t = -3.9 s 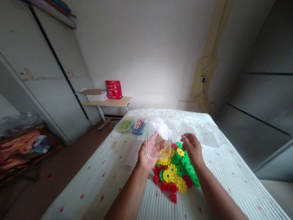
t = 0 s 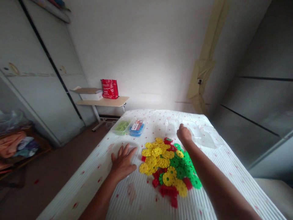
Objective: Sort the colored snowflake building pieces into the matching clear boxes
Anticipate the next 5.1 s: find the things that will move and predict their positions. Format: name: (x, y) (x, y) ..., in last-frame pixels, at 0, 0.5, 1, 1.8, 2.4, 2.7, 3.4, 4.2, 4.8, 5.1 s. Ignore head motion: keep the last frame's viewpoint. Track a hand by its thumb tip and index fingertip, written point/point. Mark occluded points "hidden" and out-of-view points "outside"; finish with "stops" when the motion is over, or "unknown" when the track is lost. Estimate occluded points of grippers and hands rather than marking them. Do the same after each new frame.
clear lid with white label: (125, 156) (125, 156) (125, 156) (125, 156) (125, 156) (125, 156) (126, 158) (127, 143) (115, 158) (120, 157)
clear lid with red printed label: (137, 125) (137, 125) (137, 125) (137, 125) (142, 126) (145, 124) (157, 127) (121, 166) hidden hidden
left hand: (131, 166)/(136, 149) (130, 166)/(136, 149) (130, 167)/(136, 149) (134, 166)/(135, 148) (136, 158)/(136, 146) (132, 146)/(133, 138) (129, 146)/(129, 141) (121, 144)/(119, 140) (114, 143)/(116, 141) (120, 144)/(120, 143)
right hand: (179, 130)/(179, 127) (174, 136)/(173, 135) (178, 136)/(176, 135) (144, 131)/(146, 134) (147, 127)/(146, 130) (151, 129)/(150, 128) (167, 133)/(168, 133) (130, 166)/(132, 167) (146, 138)/(144, 137) (142, 141)/(139, 136)

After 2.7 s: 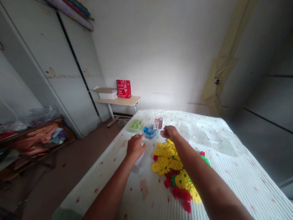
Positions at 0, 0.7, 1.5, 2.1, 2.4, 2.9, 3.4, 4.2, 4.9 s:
clear lid with white label: (139, 158) (140, 155) (142, 141) (129, 154) (134, 154) (135, 156) (138, 156) stops
clear lid with red printed label: (157, 124) (171, 127) (137, 162) hidden hidden hidden hidden hidden hidden
clear plastic box for blue pieces: (150, 132) (150, 132) (150, 132) (150, 132) (150, 132) (151, 134) (162, 142) (180, 143) (188, 148)
bunch of blue snowflake pieces: (149, 131) (149, 131) (149, 131) (149, 131) (149, 131) (151, 132) (161, 141) (176, 151) (181, 160)
left hand: (145, 144)/(145, 137) (142, 144)/(142, 140) (136, 142)/(134, 137) (129, 140)/(130, 138) (133, 141)/(133, 141) (131, 143)/(131, 142) (153, 142)/(153, 138) (174, 148)/(164, 136) (181, 152)/(171, 134)
right hand: (163, 129)/(162, 129) (180, 135)/(181, 135) (144, 163)/(145, 164) (159, 138)/(156, 137) (154, 141)/(151, 135) (155, 138)/(154, 138) (172, 154)/(169, 153) (196, 165)/(190, 160) (195, 165)/(190, 160)

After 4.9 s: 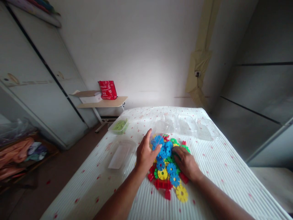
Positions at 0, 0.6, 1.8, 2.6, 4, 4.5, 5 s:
clear plastic box for blue pieces: (157, 141) (159, 137) hidden (151, 124) stops
clear plastic box for lime pieces: (119, 126) (119, 126) (119, 126) (120, 126) (130, 126) (154, 147) (152, 148)
plain clear lid: (119, 123) (119, 123) (119, 123) (119, 123) (128, 122) (155, 139) (154, 141)
bunch of blue snowflake pieces: (163, 153) (162, 169) stops
bunch of lime green building pieces: (119, 126) (119, 126) (119, 126) (121, 126) (131, 126) (154, 148) (152, 148)
right hand: (176, 155)/(171, 151) (176, 154)/(171, 151) (175, 154)/(172, 152) (175, 154)/(173, 152) (176, 152)/(173, 145) (172, 148)/(169, 145) (170, 155)/(166, 154)

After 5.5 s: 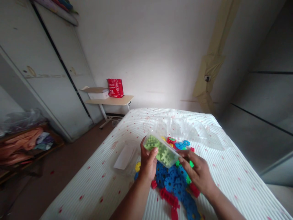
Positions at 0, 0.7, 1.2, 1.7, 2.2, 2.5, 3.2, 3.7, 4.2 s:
clear plastic box for lime pieces: (161, 152) (161, 156) (159, 153) (160, 153) (168, 147) (171, 153) (169, 149) (175, 155) (165, 149)
plain clear lid: (163, 144) (160, 140) (161, 138) (167, 138) (179, 133) (183, 133) (194, 132) (192, 134) (200, 133)
bunch of lime green building pieces: (160, 151) (162, 157) (160, 153) (160, 153) (169, 146) (171, 151) (168, 148) (175, 155) (181, 167)
left hand: (157, 148)/(148, 137) (163, 157)/(152, 139) (160, 155)/(150, 139) (158, 155)/(148, 139) (163, 161)/(157, 138) (156, 150)/(162, 144) (169, 161)/(164, 140) (173, 167)/(177, 149) (167, 160)/(163, 140)
right hand: (181, 159)/(178, 156) (168, 145)/(166, 150) (172, 145)/(167, 140) (180, 152)/(176, 151) (188, 148)/(185, 141) (191, 147)/(188, 141) (191, 147)/(190, 142) (187, 150)/(185, 142) (194, 148)/(190, 143)

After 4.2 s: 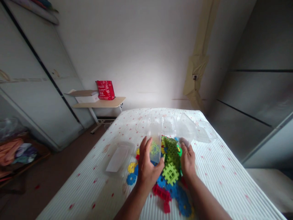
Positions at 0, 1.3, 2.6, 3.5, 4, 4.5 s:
clear plastic box for lime pieces: (155, 147) (137, 127) stops
plain clear lid: (186, 129) (198, 128) (187, 124) (113, 159) (115, 156) (117, 159)
left hand: (158, 157)/(152, 139) (134, 125)/(131, 125) (131, 123)/(126, 119) (99, 154)/(101, 152) (100, 163)/(105, 159) (118, 178)/(112, 155)
right hand: (182, 143)/(179, 139) (188, 141)/(186, 138) (183, 142)/(183, 138) (131, 141)/(128, 136) (128, 144)/(125, 143) (128, 145)/(129, 144)

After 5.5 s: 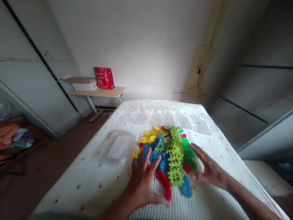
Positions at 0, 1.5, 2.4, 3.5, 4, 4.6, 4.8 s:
bunch of lime green building pieces: (175, 154) (155, 143) hidden hidden hidden hidden hidden
heap of mixed colored snowflake pieces: (165, 156) (163, 151) (163, 151) (165, 151) (170, 149) (170, 147) (170, 150)
left hand: (160, 203)/(158, 157) (157, 160)/(145, 142) (154, 133)/(149, 130) (165, 135)/(166, 136) (168, 132)/(168, 130) (165, 124)/(163, 122) (160, 123)/(160, 124)
right hand: (190, 172)/(188, 144) (163, 141)/(155, 136) (182, 138)/(182, 133) (169, 141)/(170, 132) (173, 135)/(172, 126) (172, 125)/(170, 119) (170, 124)/(169, 119)

